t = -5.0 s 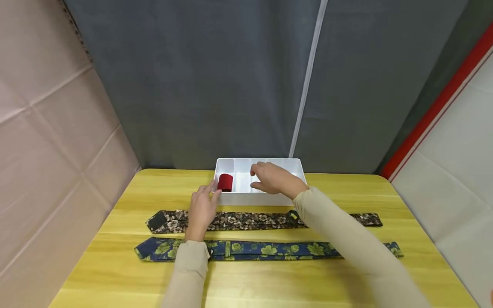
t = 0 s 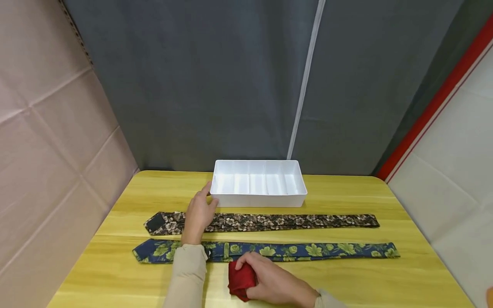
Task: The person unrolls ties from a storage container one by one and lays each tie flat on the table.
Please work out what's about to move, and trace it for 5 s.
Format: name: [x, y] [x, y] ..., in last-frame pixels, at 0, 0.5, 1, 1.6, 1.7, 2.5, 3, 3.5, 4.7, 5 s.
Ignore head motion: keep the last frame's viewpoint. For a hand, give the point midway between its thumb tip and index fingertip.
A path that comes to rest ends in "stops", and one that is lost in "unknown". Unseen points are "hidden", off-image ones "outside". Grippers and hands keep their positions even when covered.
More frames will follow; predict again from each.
red tie: [240, 280] [240, 281] [240, 280] [241, 279] [241, 279] [245, 280] [247, 282] [248, 286] stops
left hand: [211, 190] [216, 221] [219, 267] [226, 284] [227, 286] [224, 287] [228, 286] [236, 285] [230, 285] [227, 285]
right hand: [239, 285] [239, 287] [238, 288] [242, 287] [243, 286] [241, 285] [243, 282] [248, 286] [258, 293] [261, 292]

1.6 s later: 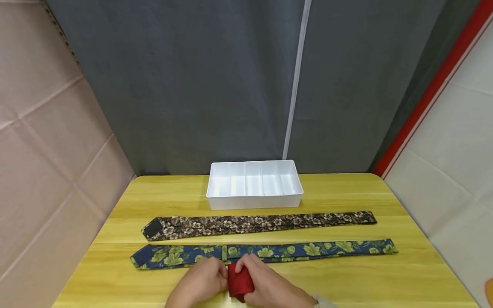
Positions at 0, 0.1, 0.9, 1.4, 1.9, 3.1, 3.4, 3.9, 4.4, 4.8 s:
red tie: [240, 281] [240, 282] [243, 282] [246, 284] [246, 288] [249, 291] [248, 290] [251, 290] [256, 290] [260, 289]
right hand: [240, 289] [242, 289] [239, 288] [241, 284] [246, 288] [257, 295] [260, 294] [268, 295] [279, 293] [291, 290]

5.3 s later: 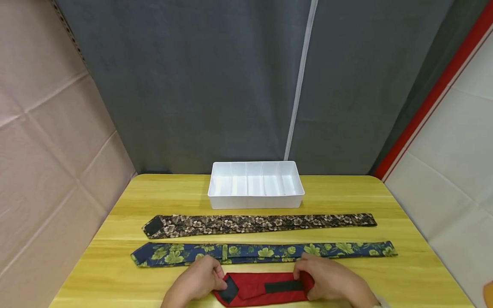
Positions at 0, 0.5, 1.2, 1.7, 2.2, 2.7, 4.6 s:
red tie: [265, 288] [269, 288] [275, 288] [281, 288] [287, 289] [294, 289] hidden
right hand: [303, 295] [314, 292] [329, 282] [341, 284] [353, 287] [360, 285] unknown

